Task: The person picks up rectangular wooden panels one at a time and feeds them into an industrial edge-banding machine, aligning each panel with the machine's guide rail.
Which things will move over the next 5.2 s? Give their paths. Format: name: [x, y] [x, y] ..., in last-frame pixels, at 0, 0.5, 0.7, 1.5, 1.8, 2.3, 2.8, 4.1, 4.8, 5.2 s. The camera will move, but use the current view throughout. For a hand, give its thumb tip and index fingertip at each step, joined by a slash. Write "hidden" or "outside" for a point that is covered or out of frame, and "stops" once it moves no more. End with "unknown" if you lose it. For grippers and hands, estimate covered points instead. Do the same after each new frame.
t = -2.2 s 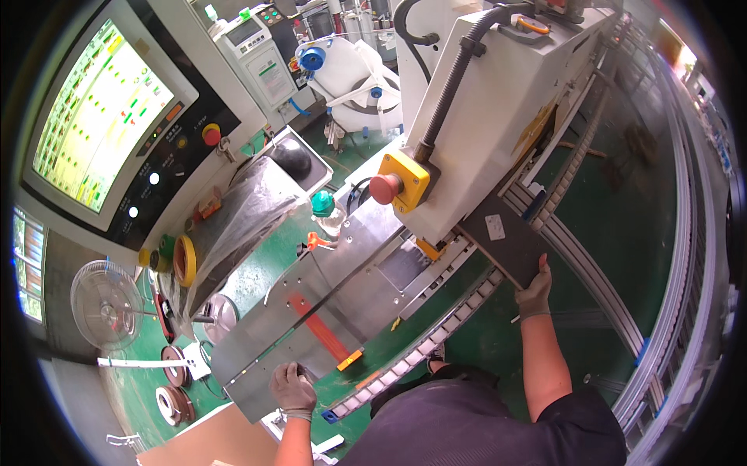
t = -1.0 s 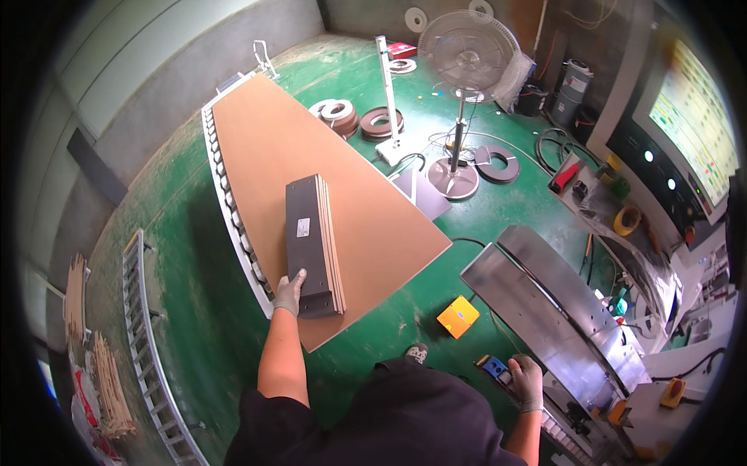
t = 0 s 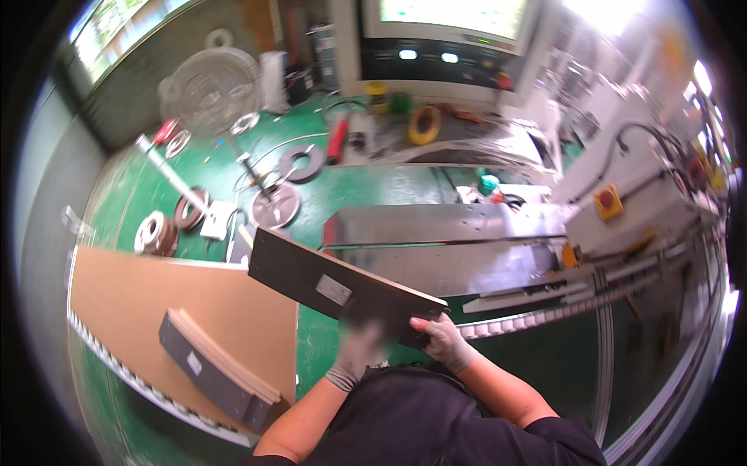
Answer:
dark grey wooden panel: [344, 291] [529, 314] [552, 304] [618, 288] [631, 283] [631, 283] hidden hidden hidden hidden
dark grey wooden panel: [201, 370] [201, 370] [201, 370] [201, 370] [201, 370] [201, 370] [201, 370] [437, 302] [527, 303] [560, 311]
left hand: [373, 321]/[382, 312] [481, 310]/[479, 322] [498, 298]/[496, 314] [559, 283]/[551, 293] [561, 292]/[554, 299] [378, 343]/[371, 332] [237, 400]/[235, 399] [403, 311]/[412, 300] [519, 287]/[518, 301] [543, 285]/[536, 294]
right hand: [416, 320]/[407, 308] [497, 386]/[490, 376] [509, 372]/[502, 362] [584, 347]/[576, 338] [585, 350]/[573, 342] [614, 415]/[606, 393] outside [505, 345]/[487, 329] [533, 360]/[525, 353] [574, 348]/[567, 341]

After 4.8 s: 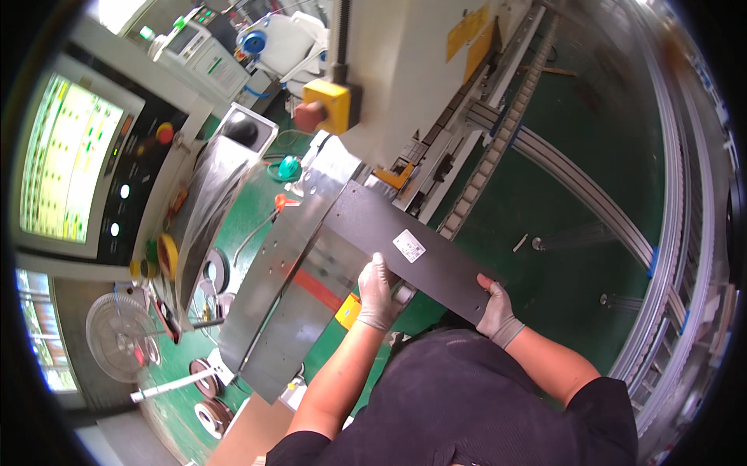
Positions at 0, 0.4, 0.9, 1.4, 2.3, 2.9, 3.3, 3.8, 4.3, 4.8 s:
dark grey wooden panel: [406, 249] [458, 209] [497, 145] hidden hidden hidden hidden hidden hidden hidden
dark grey wooden panel: outside outside outside outside outside [266, 428] [348, 317] [409, 263] [441, 216] [494, 179]
left hand: [377, 252]/[396, 256] [415, 204]/[421, 211] [443, 219]/[438, 217] [307, 415]/[310, 414] [362, 452]/[364, 446] [321, 391]/[321, 377] [311, 319]/[318, 312] [384, 267]/[398, 270] [408, 229]/[421, 238] [447, 191]/[444, 194]
right hand: [479, 276]/[465, 276] [516, 220]/[502, 219] [515, 199]/[507, 201] [376, 332]/[374, 317] [362, 336]/[364, 324] [338, 361]/[332, 356] [485, 263]/[466, 268] [518, 298]/[501, 295] [542, 261]/[519, 259] [569, 205]/[554, 202]

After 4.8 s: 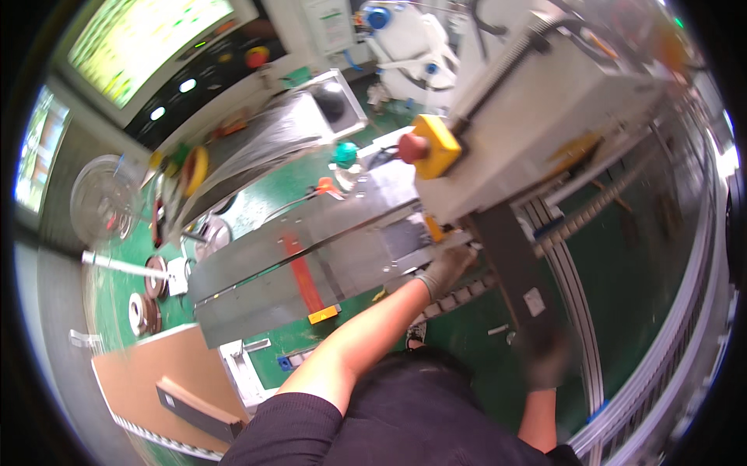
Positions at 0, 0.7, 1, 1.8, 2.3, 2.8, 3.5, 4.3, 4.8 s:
dark grey wooden panel: [193, 415] [187, 407] [198, 412] [178, 404] [271, 367] [412, 330] [537, 282] [623, 266] [623, 266]
left hand: [474, 262]/[468, 262] [226, 406]/[227, 412] [245, 426]/[249, 426] [254, 383]/[257, 367] [252, 327]/[264, 317] [384, 288]/[392, 299] [475, 243]/[476, 251] [254, 326]/[250, 322] [240, 333]/[236, 329]
right hand: [561, 332]/[550, 321] [328, 327]/[323, 314] [305, 335]/[308, 327] [252, 368]/[250, 363] [456, 341]/[441, 329] [474, 381]/[460, 367] [556, 341]/[544, 326] [346, 329]/[356, 323] [322, 338]/[341, 333]

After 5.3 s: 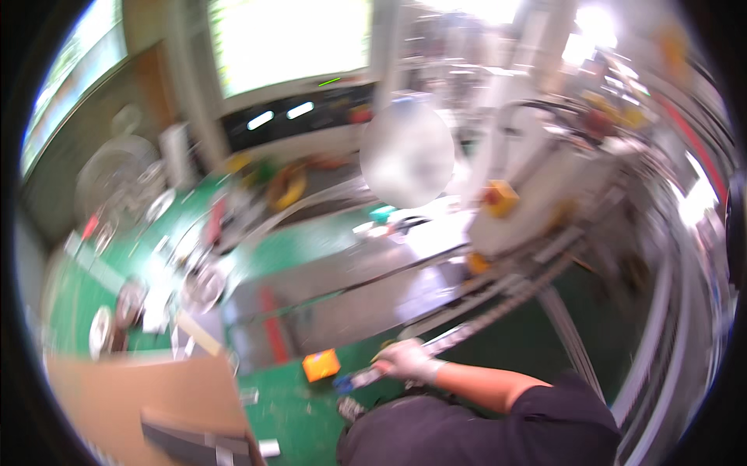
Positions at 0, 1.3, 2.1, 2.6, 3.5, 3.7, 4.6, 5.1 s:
dark grey wooden panel: [196, 444] [454, 343] [516, 326] [545, 293] hidden hidden hidden hidden
dark grey wooden panel: hidden [204, 430] [204, 430] [204, 430] [198, 423] [199, 430] [273, 390] [455, 352]
left hand: [246, 439]/[237, 433] [426, 335]/[421, 343] [487, 301]/[484, 313] [493, 321]/[485, 328] [243, 428]/[242, 441] [251, 445]/[257, 447] [302, 390]/[301, 378] [411, 338]/[409, 341]
right hand: [379, 366]/[388, 361] [495, 413]/[484, 405] [552, 365]/[540, 359] [574, 331]/[579, 326] [397, 356]/[399, 348] [392, 357]/[397, 349] [372, 360]/[363, 357] [500, 411]/[483, 402]

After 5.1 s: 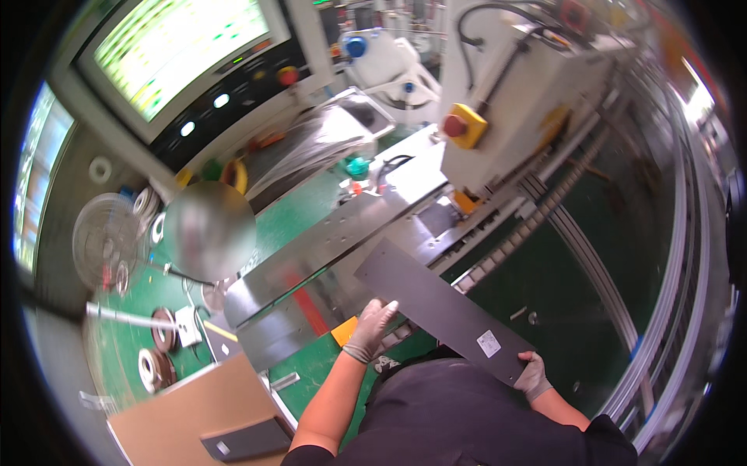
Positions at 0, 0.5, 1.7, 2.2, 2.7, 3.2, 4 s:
dark grey wooden panel: [444, 312] [478, 266] [559, 199] hidden hidden hidden hidden
dark grey wooden panel: [245, 442] [245, 442] [245, 442] [245, 442] [245, 441] [273, 460] [392, 324]
left hand: [397, 302]/[399, 303] [436, 266]/[443, 276] [424, 288]/[417, 293] [311, 411]/[317, 412] [292, 425]/[301, 427] [322, 428]/[319, 420] [347, 317]/[353, 312]
right hand: [519, 353]/[502, 345] [526, 334]/[510, 329] [486, 268]/[491, 250] [394, 329]/[400, 320] [386, 324]/[394, 316] [377, 332]/[381, 325] [509, 318]/[490, 316]

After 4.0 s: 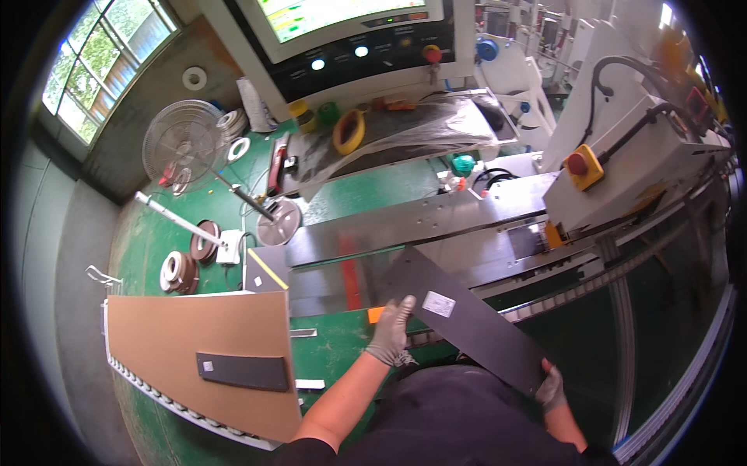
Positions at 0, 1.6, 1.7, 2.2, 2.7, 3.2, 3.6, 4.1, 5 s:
dark grey wooden panel: [467, 320] [637, 282] [637, 282] hidden hidden hidden hidden hidden hidden
dark grey wooden panel: [242, 372] [242, 372] [242, 372] [243, 365] [269, 365] [278, 328] [426, 308] [517, 314] [586, 300]
left hand: [411, 297]/[417, 295] [512, 294]/[502, 299] [460, 306]/[453, 317] [278, 363]/[268, 370] [328, 376]/[326, 381] [361, 358]/[355, 337] [352, 294]/[363, 284] [490, 293]/[494, 305] [562, 259]/[556, 268]
right hand: [543, 362]/[528, 353] [583, 304]/[590, 294] [522, 303]/[522, 293] [442, 332]/[453, 321] [441, 330]/[452, 319] [363, 358]/[354, 326] [513, 350]/[500, 328] [524, 402]/[522, 392] [606, 355]/[600, 345]

